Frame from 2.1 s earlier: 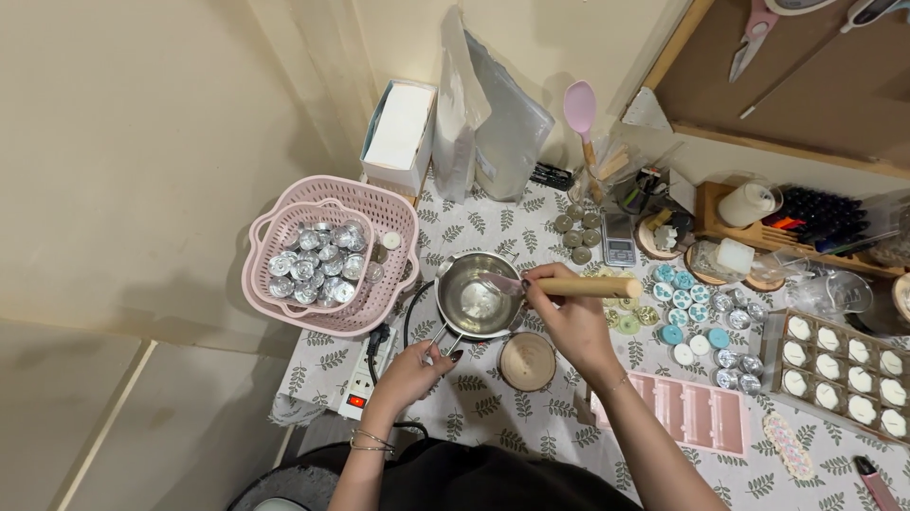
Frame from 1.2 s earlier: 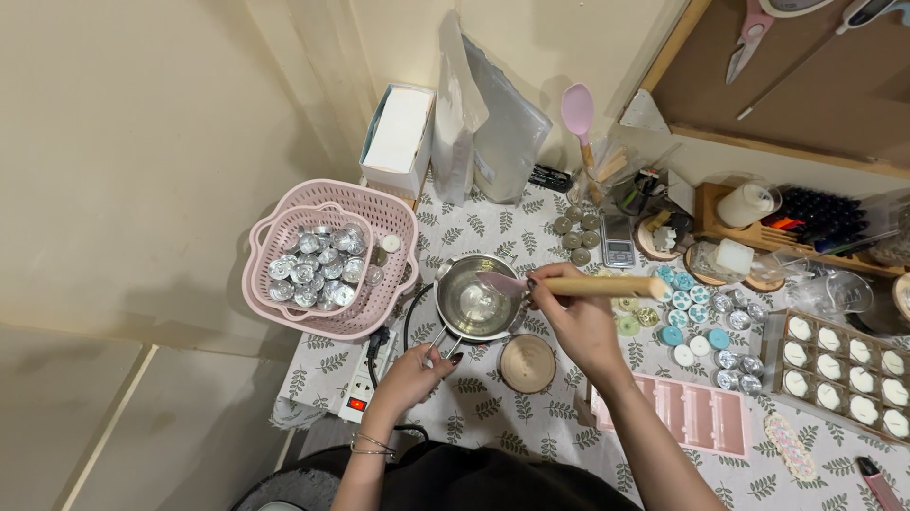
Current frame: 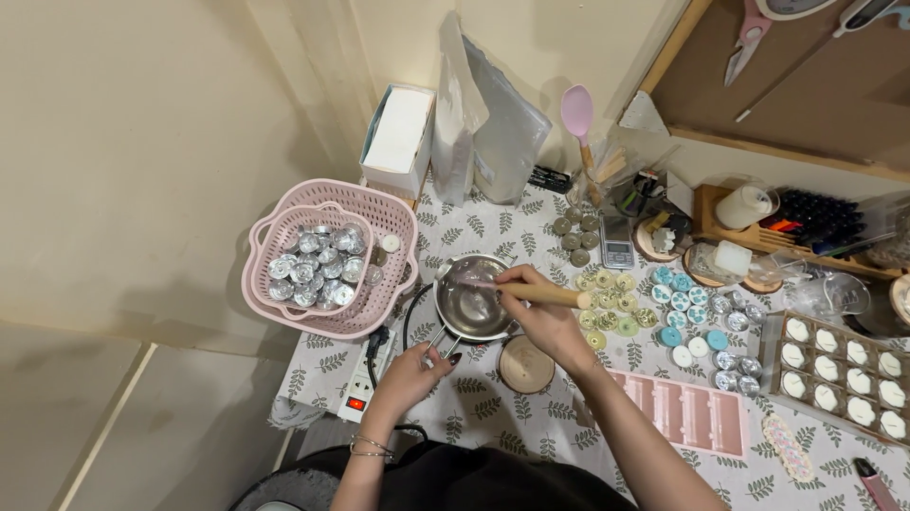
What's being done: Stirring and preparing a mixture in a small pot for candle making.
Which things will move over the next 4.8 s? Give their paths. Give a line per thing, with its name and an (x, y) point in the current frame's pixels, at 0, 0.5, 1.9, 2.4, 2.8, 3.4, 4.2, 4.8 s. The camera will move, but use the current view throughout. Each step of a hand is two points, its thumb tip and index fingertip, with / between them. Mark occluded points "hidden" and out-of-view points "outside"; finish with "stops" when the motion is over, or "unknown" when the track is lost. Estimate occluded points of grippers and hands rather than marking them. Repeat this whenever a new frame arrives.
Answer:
right hand: (500, 295)/(497, 285) (519, 313)/(516, 305) (507, 298)/(502, 289) (513, 288)/(512, 282) (501, 289)/(499, 283) (507, 294)/(506, 289) (497, 297)/(498, 293) (504, 299)/(506, 292)

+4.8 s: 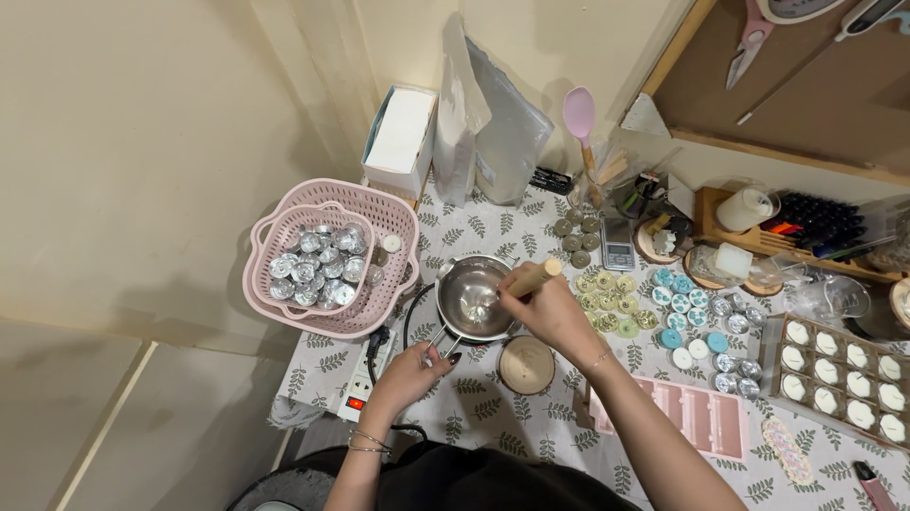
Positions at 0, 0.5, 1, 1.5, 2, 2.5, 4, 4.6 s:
pink silicone spatula with wooden handle: (519, 287) (508, 284) (530, 282) (508, 283) (545, 276) (528, 305) (530, 310) (557, 303)
right hand: (504, 297)/(506, 291) (493, 299)/(493, 294) (517, 300)/(517, 297) (483, 295)/(490, 295) (522, 279)/(526, 277) (501, 310)/(503, 306) (507, 313)/(508, 307) (529, 304)/(524, 298)

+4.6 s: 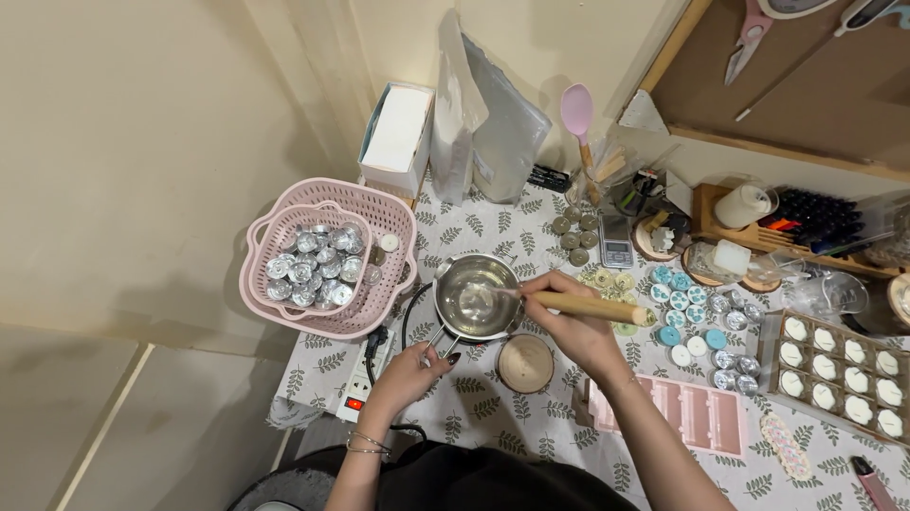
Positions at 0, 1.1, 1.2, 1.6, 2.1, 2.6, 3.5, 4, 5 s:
pink silicone spatula with wooden handle: (556, 301) (516, 313) (514, 315) (527, 320) (512, 313) (534, 312) (524, 319) (532, 320) (526, 296)
left hand: (449, 364)/(433, 369) (448, 363)/(432, 369) (448, 363)/(433, 368) (447, 363)/(431, 369) (449, 363)/(432, 369) (453, 362)/(439, 371) (454, 366)/(442, 368) (441, 360)/(438, 346) (446, 362)/(439, 363)
right hand: (528, 302)/(523, 296) (496, 319)/(498, 311) (496, 323)/(500, 317) (506, 331)/(514, 326) (493, 320)/(494, 312) (512, 315)/(517, 316) (503, 323)/(504, 314) (515, 328)/(513, 315) (506, 298)/(501, 289)

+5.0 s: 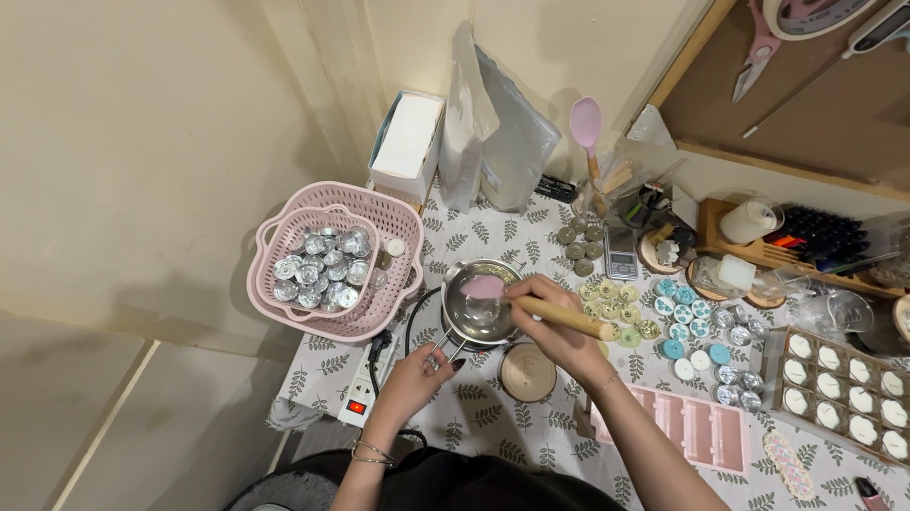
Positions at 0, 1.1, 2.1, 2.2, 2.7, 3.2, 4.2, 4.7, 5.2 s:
pink silicone spatula with wooden handle: (533, 307) (525, 311) (545, 303) (553, 300) (564, 291) (551, 298) (564, 300) (547, 299) (555, 296)
right hand: (513, 307)/(508, 299) (508, 312)/(508, 312) (521, 298)/(523, 299) (529, 297)/(530, 297) (545, 291)/(546, 285) (536, 298)/(534, 297) (543, 298)/(542, 292) (529, 295)/(526, 297) (537, 296)/(535, 295)

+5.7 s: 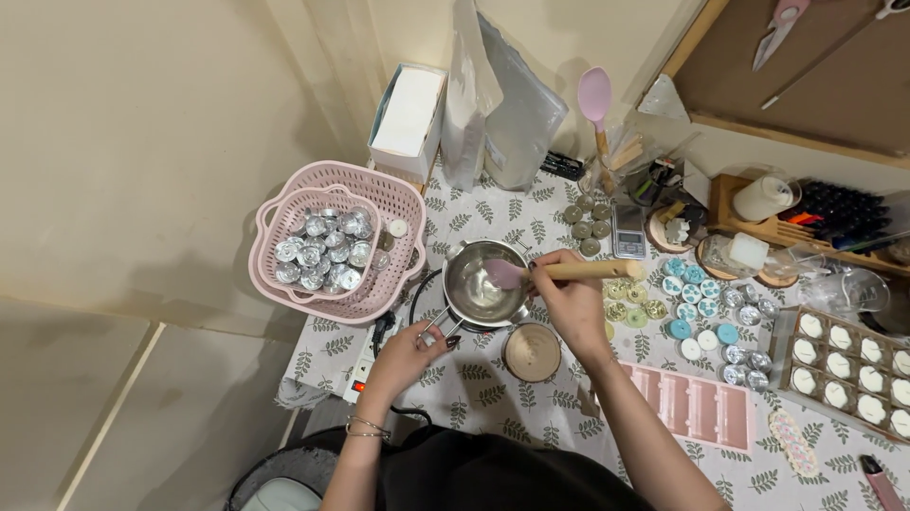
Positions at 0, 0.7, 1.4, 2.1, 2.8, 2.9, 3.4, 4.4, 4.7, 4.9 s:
pink silicone spatula with wooden handle: (559, 271) (554, 284) (583, 296) (539, 340) (482, 370) (478, 371) (474, 373) (453, 347) (444, 329) (461, 328)
left hand: (444, 346)/(440, 344) (445, 347)/(439, 345) (445, 347)/(439, 345) (430, 329)/(430, 333) (467, 341)/(482, 363) (469, 336)/(485, 360) (463, 344)/(476, 364) (459, 331)/(474, 338) (451, 313)/(465, 320) (474, 301)/(485, 312)
right hand: (536, 268)/(535, 268) (531, 280)/(531, 278) (560, 291)/(558, 285) (518, 327)/(513, 325) (479, 388)/(472, 359) (475, 389)/(472, 360) (481, 391)/(483, 355) (788, 276)/(783, 272) (827, 265)/(842, 253) (840, 279)/(841, 276)

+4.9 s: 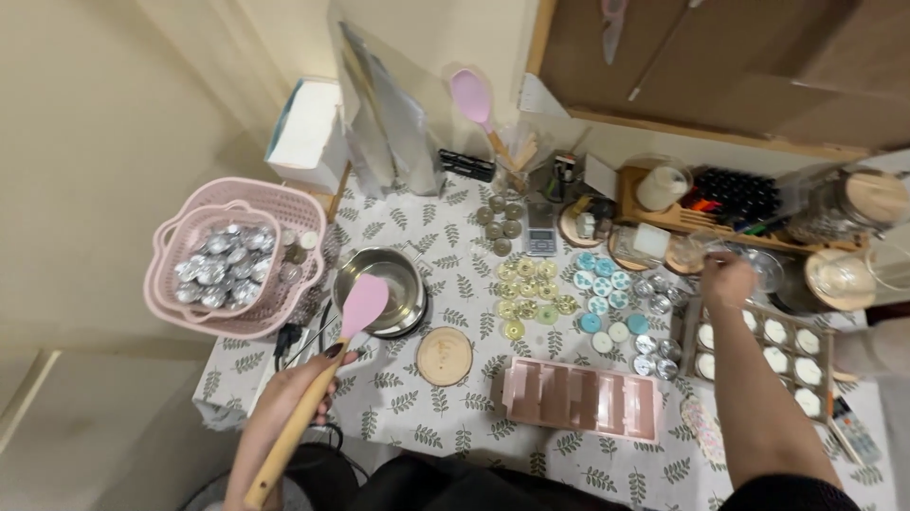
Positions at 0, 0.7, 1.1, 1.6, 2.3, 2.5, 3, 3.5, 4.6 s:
pink silicone spatula with wooden handle: (318, 385) (341, 384) (321, 395) (316, 418) (307, 443) (314, 440) (308, 428) (290, 420) (276, 412)
small white plastic spoon: hidden (719, 247) (698, 229) (490, 325) (444, 354) (442, 352) (451, 344) (429, 367) (420, 360)
left hand: (327, 355)/(350, 361) (346, 357)/(369, 360) (323, 374)/(348, 372) (319, 391)/(348, 391) (309, 428)/(337, 423) (308, 436)/(337, 428) (302, 432)/(325, 428) (286, 423)/(307, 415) (279, 415)/(303, 412)
right hand: (706, 260)/(708, 256) (729, 257)/(731, 252) (734, 250)/(735, 247) (503, 357)/(496, 350) (454, 377)/(441, 380) (457, 373)/(438, 371) (460, 367)/(452, 363) (423, 371)/(416, 371) (416, 362)/(409, 360)

